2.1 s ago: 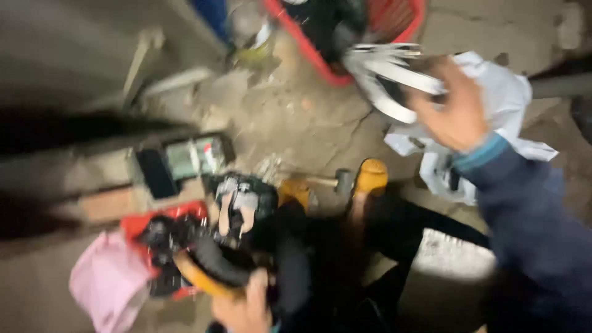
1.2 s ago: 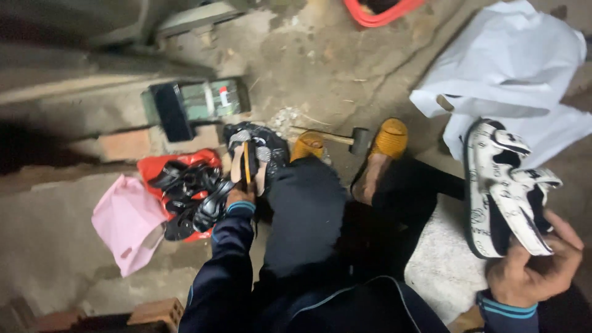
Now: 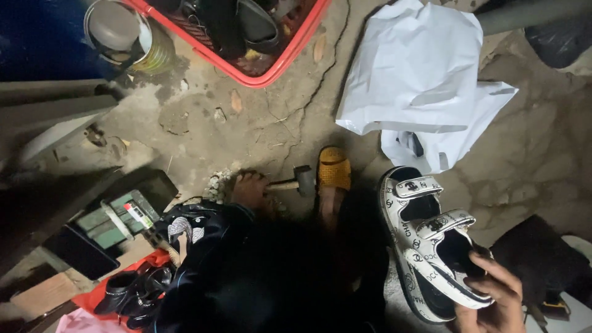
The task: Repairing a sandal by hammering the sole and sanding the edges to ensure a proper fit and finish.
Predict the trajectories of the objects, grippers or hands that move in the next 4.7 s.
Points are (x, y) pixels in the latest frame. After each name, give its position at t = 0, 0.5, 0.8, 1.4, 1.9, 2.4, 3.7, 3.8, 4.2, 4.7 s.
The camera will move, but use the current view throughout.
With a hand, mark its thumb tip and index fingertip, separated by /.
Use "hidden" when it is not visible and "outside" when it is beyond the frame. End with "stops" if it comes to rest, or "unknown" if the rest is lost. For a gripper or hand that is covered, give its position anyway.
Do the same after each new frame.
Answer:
white patterned sandal with black sole: (433, 245) (425, 244) (411, 246) outside outside (428, 289) (459, 325) (448, 316) (448, 299) (434, 292)
rubber mallet with wooden handle: (295, 182) (296, 173) (283, 175) outside outside outside outside outside outside outside
left hand: (272, 193)/(268, 180) (278, 180)/(269, 172) (267, 185)/(257, 181) outside outside outside outside outside (388, 314)/(375, 305) (426, 301)/(397, 297)
right hand: (461, 300)/(472, 285) (450, 299)/(461, 282) (437, 290)/(445, 284) outside outside (409, 326)/(462, 313) outside outside outside/(482, 287) (462, 322)/(467, 282)

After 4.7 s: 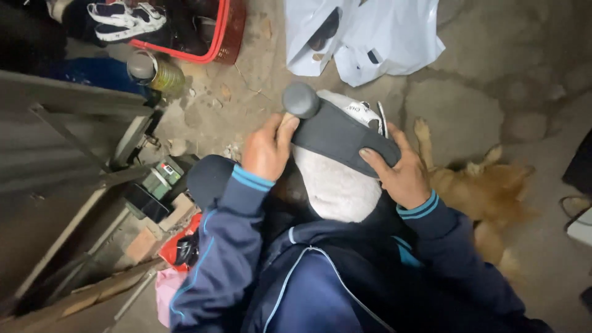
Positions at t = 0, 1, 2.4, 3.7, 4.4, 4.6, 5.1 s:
white patterned sandal with black sole: (344, 136) (348, 131) (324, 95) (338, 76) (344, 75) (348, 72) (365, 91)
rubber mallet with wooden handle: (298, 105) (291, 128) (280, 123) (307, 149) (312, 148) (311, 139) (302, 163)
left hand: (286, 115)/(283, 130) (282, 144)/(283, 160) (279, 143)/(282, 150) (302, 166)/(304, 169) (307, 166)/(305, 180) (307, 159)/(311, 163) (298, 178)/(302, 178)
right hand: (366, 147)/(388, 126) (370, 151)/(394, 127) (323, 77)/(334, 81) (340, 28)/(344, 15) (354, 44)/(382, 23) (359, 43)/(391, 25) (384, 55)/(391, 43)

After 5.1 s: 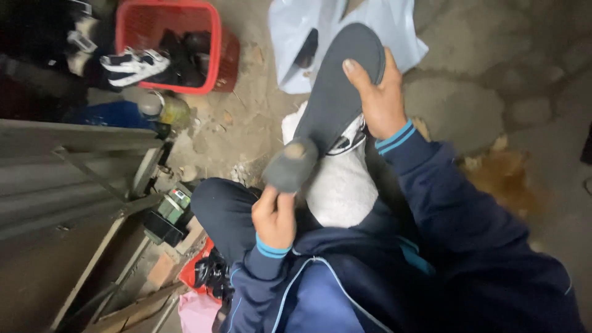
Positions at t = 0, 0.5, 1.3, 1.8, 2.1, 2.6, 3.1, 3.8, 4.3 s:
white patterned sandal with black sole: (338, 94) (334, 108) (325, 144) (323, 146) (322, 144) (318, 153) (315, 158) (326, 151) (345, 81)
rubber mallet with wooden handle: (290, 169) (297, 177) (281, 156) (259, 137) (252, 116) (245, 101) (271, 94) (273, 127) (286, 109)
left hand: (288, 183)/(292, 184) (291, 193)/(291, 203) (280, 170)/(287, 173) (264, 154)/(277, 166) (262, 134)/(274, 139) (254, 121)/(265, 132) (279, 117)/(286, 119) (276, 147)/(283, 147) (285, 135)/(284, 127)
right hand: (347, 59)/(355, 48) (328, 71)/(330, 57) (294, 108)/(314, 87) (302, 116)/(317, 102) (298, 118)/(312, 98) (296, 129)/(321, 94) (275, 136)/(303, 97) (307, 118)/(315, 108) (360, 36)/(394, 22)

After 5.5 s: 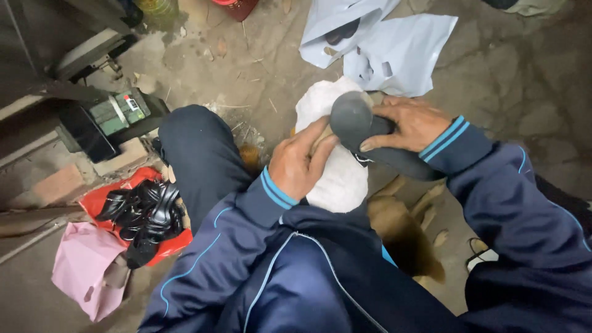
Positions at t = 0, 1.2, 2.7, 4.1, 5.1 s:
white patterned sandal with black sole: (390, 148) (364, 132) (365, 99) (388, 78) (398, 88)
rubber mallet with wooden handle: (348, 119) (335, 72) (334, 100) (321, 103) (333, 132)
left hand: (335, 138)/(333, 118) (332, 89)/(323, 82) (321, 118)/(315, 108) (312, 125)/(312, 124) (324, 150)/(324, 131)
right hand: (363, 147)/(366, 115) (358, 95)/(367, 90) (382, 60)/(389, 67) (404, 60)/(411, 66) (417, 76)/(422, 84)

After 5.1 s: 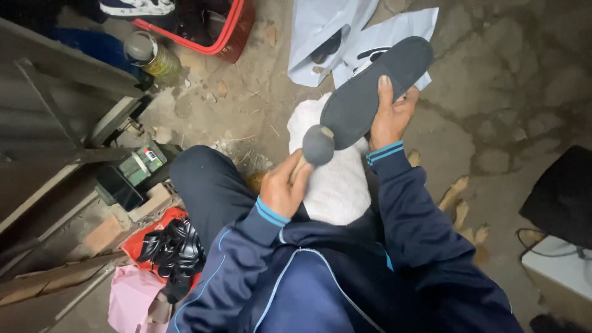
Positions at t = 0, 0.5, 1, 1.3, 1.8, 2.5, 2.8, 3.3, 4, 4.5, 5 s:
white patterned sandal with black sole: (374, 93) (383, 82) (372, 100) (371, 98) (367, 123) (361, 136) (362, 141) (348, 134) (342, 133) (335, 123) (325, 101)
rubber mallet with wooden handle: (315, 149) (307, 135) (302, 132) (302, 131) (299, 121) (310, 134) (314, 130) (303, 128) (299, 146) (296, 137) (287, 131)
left hand: (310, 167)/(307, 149) (300, 155)/(291, 160) (298, 150)/(294, 141) (300, 147)/(293, 135) (294, 143)/(289, 127) (307, 151)/(302, 135) (308, 146)/(303, 129) (299, 150)/(292, 135) (294, 163)/(291, 179) (290, 157)/(288, 140) (282, 155)/(282, 144)
right hand: (387, 78)/(397, 83) (406, 64)/(407, 59) (384, 86)/(413, 94) (430, 64)/(436, 59) (386, 148)/(405, 137) (371, 166)/(400, 127) (373, 163)/(389, 126) (359, 152)/(379, 130) (351, 146)/(370, 124) (350, 134)/(366, 108) (335, 120)/(354, 96)

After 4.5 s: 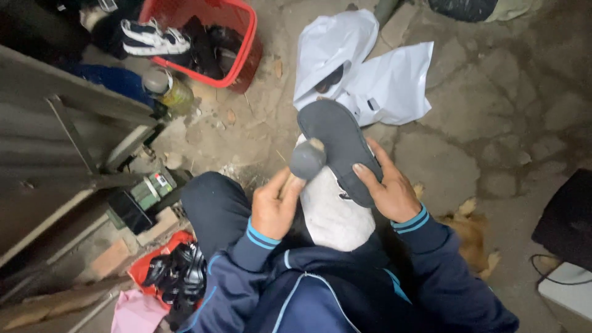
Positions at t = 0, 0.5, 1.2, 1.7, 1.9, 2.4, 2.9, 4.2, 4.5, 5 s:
white patterned sandal with black sole: (343, 150) (334, 128) (336, 133) (357, 122) (357, 121) (369, 111) (373, 100) (382, 131) (383, 147) (384, 165)
rubber mallet with wooden handle: (306, 162) (297, 156) (317, 168) (308, 164) (314, 172) (310, 166) (304, 161) (320, 164) (320, 163) (322, 158)
left hand: (300, 181)/(298, 164) (292, 179)/(293, 168) (311, 184)/(306, 166) (305, 184)/(298, 167) (301, 190)/(301, 177) (299, 184)/(302, 183) (299, 181)/(299, 180) (313, 182)/(306, 163) stops
right hand: (358, 161)/(373, 136) (343, 146)/(362, 125) (348, 119)/(362, 102) (354, 121)/(364, 107) (358, 119)/(370, 104) (370, 108)/(384, 95) (366, 101)/(390, 88) (392, 138)/(405, 132) (392, 149)/(413, 142) (409, 156)/(416, 135)

